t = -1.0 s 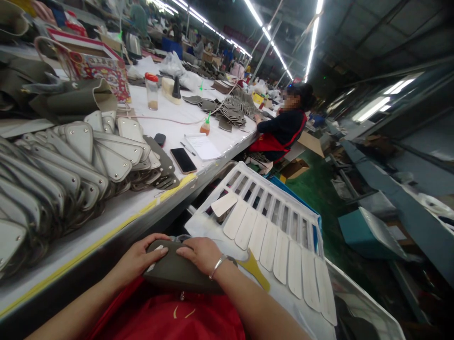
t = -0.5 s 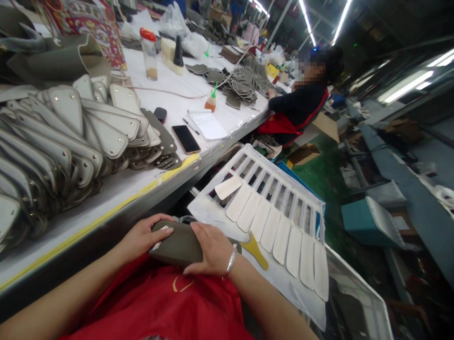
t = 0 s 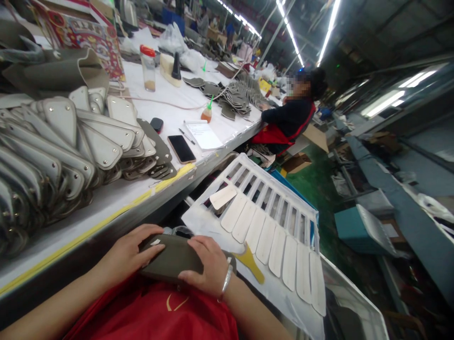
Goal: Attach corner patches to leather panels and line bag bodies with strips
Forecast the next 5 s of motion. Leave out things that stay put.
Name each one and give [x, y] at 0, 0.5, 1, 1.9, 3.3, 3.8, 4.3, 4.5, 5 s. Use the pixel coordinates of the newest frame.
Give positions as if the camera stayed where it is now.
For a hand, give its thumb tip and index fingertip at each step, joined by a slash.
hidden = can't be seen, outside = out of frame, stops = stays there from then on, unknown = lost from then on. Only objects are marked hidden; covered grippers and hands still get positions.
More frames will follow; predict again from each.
olive-green leather panel with white tabs: [182, 261] [186, 255] [190, 259] [185, 262] [189, 251] [192, 256] [189, 257] stops
left hand: [163, 243]/[163, 233] [166, 245]/[148, 258] [165, 233]/[146, 241] [180, 244]/[182, 244] [250, 260]/[237, 275] [175, 237]/[168, 250] [159, 247]/[139, 261] [158, 247]/[137, 261] [158, 246]/[135, 259]
right hand: [179, 277]/[188, 241] [170, 284]/[182, 235] [176, 289]/[190, 238] [193, 248]/[192, 246] unknown

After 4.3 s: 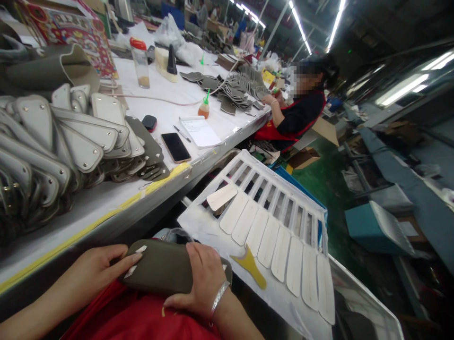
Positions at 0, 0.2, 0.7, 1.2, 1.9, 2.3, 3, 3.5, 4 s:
left hand: [140, 257]/[119, 272] [140, 257]/[117, 272] [140, 255]/[114, 271] [140, 257]/[114, 271] [139, 254]/[114, 265] [137, 253]/[120, 252] [135, 245]/[120, 254] [138, 245]/[138, 241] [137, 240]/[150, 237]
right hand: [163, 311]/[186, 245] [164, 302]/[185, 247] [162, 296]/[174, 251] [163, 297]/[175, 249] [169, 292]/[176, 244] [161, 294]/[175, 244] [135, 286]/[141, 247] [182, 294]/[189, 257] [147, 295]/[165, 247]

